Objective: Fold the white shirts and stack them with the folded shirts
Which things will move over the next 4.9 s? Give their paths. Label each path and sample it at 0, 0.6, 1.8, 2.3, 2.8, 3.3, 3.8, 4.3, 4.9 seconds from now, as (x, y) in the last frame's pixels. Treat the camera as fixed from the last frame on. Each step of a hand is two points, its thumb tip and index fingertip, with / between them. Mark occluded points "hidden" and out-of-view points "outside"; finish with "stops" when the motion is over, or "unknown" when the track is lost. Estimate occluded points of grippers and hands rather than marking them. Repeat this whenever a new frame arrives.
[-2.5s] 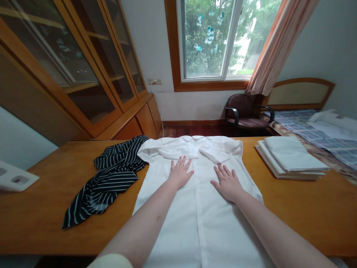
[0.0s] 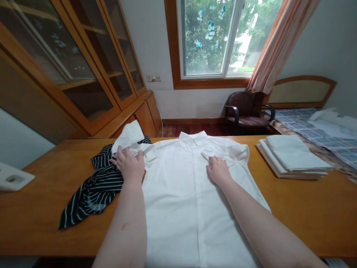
left hand: (140, 151)/(130, 147) (174, 161)/(173, 155) (178, 163)/(176, 162) (184, 166)/(190, 175) (186, 191)/(189, 188) (189, 217)/(191, 206) (194, 208)/(191, 203) (180, 185)/(183, 185) (181, 173)/(177, 176)
right hand: (209, 166)/(210, 158) (209, 163)/(204, 158) (233, 160)/(231, 151) (239, 157)/(239, 155) (243, 158)/(243, 156) (248, 159)/(247, 157) (247, 158)/(246, 157) (245, 158)/(246, 158) (242, 157)/(239, 155)

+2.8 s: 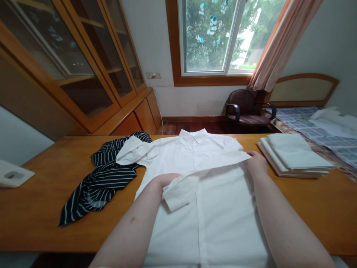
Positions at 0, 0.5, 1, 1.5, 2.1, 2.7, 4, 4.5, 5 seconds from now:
left hand: (186, 189)/(189, 186) (189, 214)/(191, 204) (194, 206)/(191, 201) (180, 183)/(183, 182) (181, 171)/(177, 174) (181, 176)/(180, 175) (181, 177)/(179, 175) (179, 175)/(176, 171) (179, 172)/(176, 174)
right hand: (243, 156)/(244, 154) (249, 157)/(247, 155) (247, 157)/(246, 155) (246, 157)/(247, 157) (242, 155)/(239, 153) (233, 156)/(236, 152) unknown

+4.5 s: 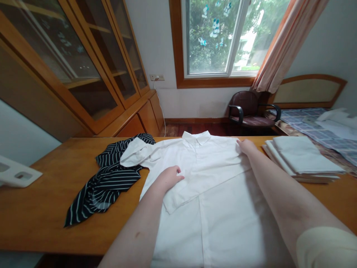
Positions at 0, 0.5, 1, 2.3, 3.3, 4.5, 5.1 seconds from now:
left hand: (183, 178)/(180, 174) (183, 175)/(180, 176) (181, 172)/(178, 174) (196, 189)/(199, 189) (220, 150)/(217, 149) (216, 179)/(213, 165) (192, 173)/(189, 161)

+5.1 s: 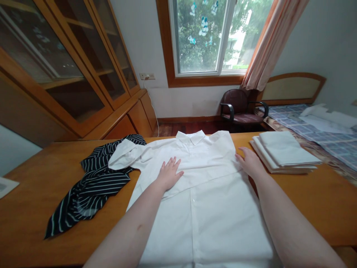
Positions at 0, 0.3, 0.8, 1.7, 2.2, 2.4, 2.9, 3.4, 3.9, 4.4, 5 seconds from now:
left hand: (183, 172)/(180, 160) (180, 169)/(179, 163) (177, 172)/(177, 163) (169, 168)/(169, 166) (167, 166)/(166, 170) (164, 167)/(163, 171) (159, 171)/(158, 175) (163, 173)/(161, 176) (165, 174)/(162, 176) (155, 174)/(150, 180) (150, 183)/(146, 181)
right hand: (236, 155)/(237, 150) (228, 160)/(229, 154) (212, 149)/(213, 143) (240, 153)/(238, 155) (237, 155)/(236, 157) (238, 156)/(235, 158) (241, 157)/(241, 163) (232, 153)/(235, 159) (235, 152)/(236, 157) (232, 152)/(235, 158) (232, 153)/(235, 158)

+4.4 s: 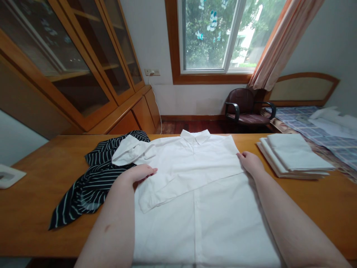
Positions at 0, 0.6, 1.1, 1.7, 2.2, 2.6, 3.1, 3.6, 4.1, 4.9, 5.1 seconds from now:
left hand: (158, 171)/(153, 177) (153, 180)/(148, 178) (158, 177)/(156, 178) (161, 173)/(159, 174) (158, 176)/(155, 175) stops
right hand: (238, 153)/(240, 159) (237, 153)/(240, 159) (238, 150)/(240, 156) (235, 144)/(237, 147) (236, 146)/(241, 154) (241, 159)/(248, 167) (243, 155)/(243, 160) (243, 155)/(243, 154) (233, 157)/(228, 152) (241, 160)/(239, 157) unknown

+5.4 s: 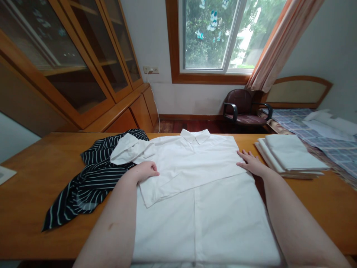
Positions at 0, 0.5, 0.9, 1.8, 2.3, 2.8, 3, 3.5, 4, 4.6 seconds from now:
left hand: (158, 175)/(156, 173) (158, 175)/(155, 173) (158, 175)/(155, 173) (158, 176)/(156, 173) (152, 183)/(156, 173) (154, 179)/(155, 172) (165, 177)/(166, 171) (171, 194)/(179, 192) (177, 192)/(177, 192) (180, 187)/(177, 190)
right hand: (238, 163)/(238, 152) (243, 158)/(245, 163) (240, 158)/(244, 162) (243, 162)/(250, 169) (245, 166)/(251, 169) (228, 162)/(228, 153) (228, 162)/(229, 152) (230, 158)/(228, 152) (230, 161)/(232, 151) (234, 158)/(235, 150)

